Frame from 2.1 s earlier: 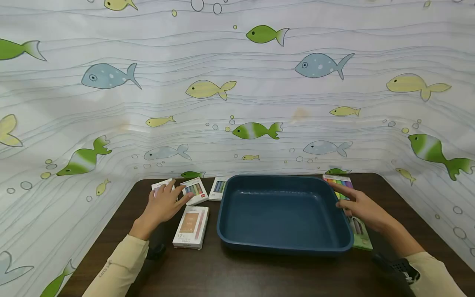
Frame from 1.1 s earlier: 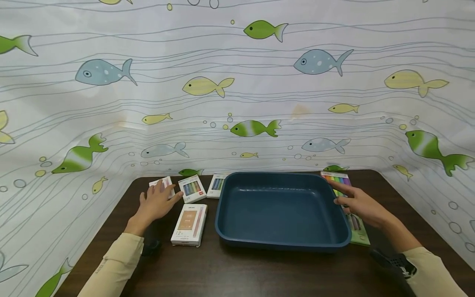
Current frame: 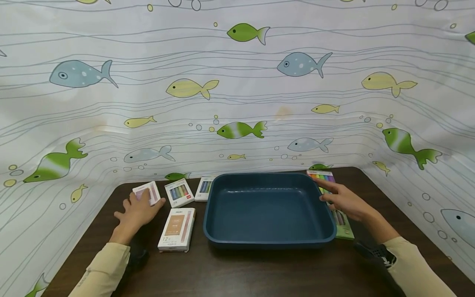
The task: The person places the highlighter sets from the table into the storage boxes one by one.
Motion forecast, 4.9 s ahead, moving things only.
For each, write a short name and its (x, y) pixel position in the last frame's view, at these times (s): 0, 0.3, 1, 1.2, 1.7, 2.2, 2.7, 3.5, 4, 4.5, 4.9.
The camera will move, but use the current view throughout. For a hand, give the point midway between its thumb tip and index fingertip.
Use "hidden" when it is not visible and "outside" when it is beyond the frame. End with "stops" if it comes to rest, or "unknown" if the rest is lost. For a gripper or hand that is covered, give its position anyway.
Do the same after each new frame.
white highlighter box with purple label: (148, 194) (147, 194) (148, 195) (147, 195) (148, 196) (148, 196) (149, 197) (149, 197) (148, 194) (155, 189) (165, 188)
left hand: (149, 197) (147, 197) (147, 196) (148, 197) (147, 197) (146, 199) (146, 199) (137, 196) (135, 193) (143, 188) (153, 186)

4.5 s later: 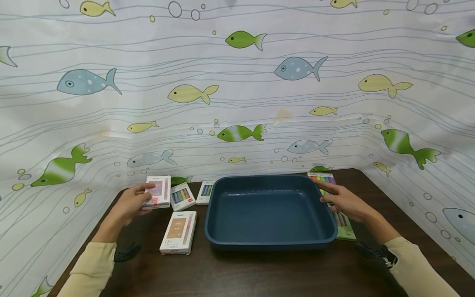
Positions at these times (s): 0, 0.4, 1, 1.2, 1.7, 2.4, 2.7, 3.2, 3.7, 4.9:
white highlighter box with purple label: (157, 191) (167, 190) (173, 191) (174, 192) (177, 193) (183, 192) (188, 194) (190, 195) (195, 196) (223, 197)
left hand: (146, 191) (155, 189) (162, 191) (163, 192) (166, 194) (172, 194) (177, 196) (179, 197) (184, 196) (214, 196)

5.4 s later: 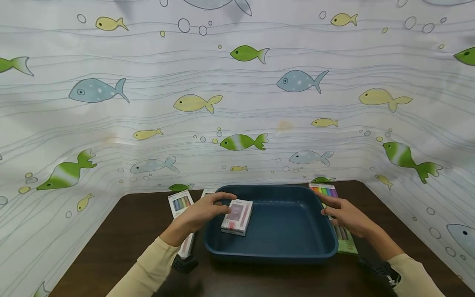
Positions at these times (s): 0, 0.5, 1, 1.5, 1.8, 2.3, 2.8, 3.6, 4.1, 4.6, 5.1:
left hand: (229, 206) (227, 202) (222, 198) (222, 196) (221, 195) (219, 196) (208, 200) (191, 209) (185, 209) (176, 198) (168, 194)

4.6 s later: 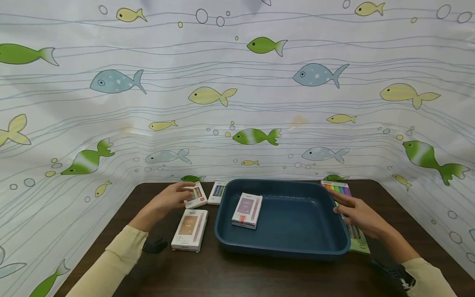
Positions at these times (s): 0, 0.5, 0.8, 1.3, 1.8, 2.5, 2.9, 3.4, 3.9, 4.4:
left hand: (188, 190) (181, 185) (183, 188) (188, 196) (188, 195) (184, 190) (182, 188) (183, 184) (185, 182) (185, 180)

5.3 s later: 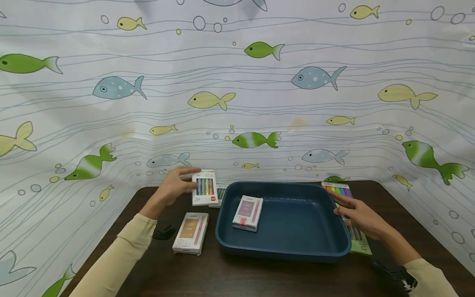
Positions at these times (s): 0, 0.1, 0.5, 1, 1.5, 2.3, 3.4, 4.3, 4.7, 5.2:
white box of multicolored highlighters: (205, 187) (207, 188) (215, 187) (228, 192) (238, 198) (242, 218) stops
left hand: (194, 179) (196, 179) (205, 179) (219, 182) (230, 189) (239, 193) (233, 190) (224, 190) (218, 192) (210, 196)

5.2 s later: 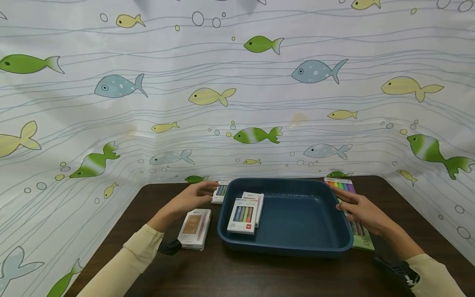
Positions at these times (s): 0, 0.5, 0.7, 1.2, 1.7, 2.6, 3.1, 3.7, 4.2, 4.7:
left hand: (211, 193) (204, 205) (200, 207) (196, 216) (194, 222) (193, 218) (189, 217) (188, 214) stops

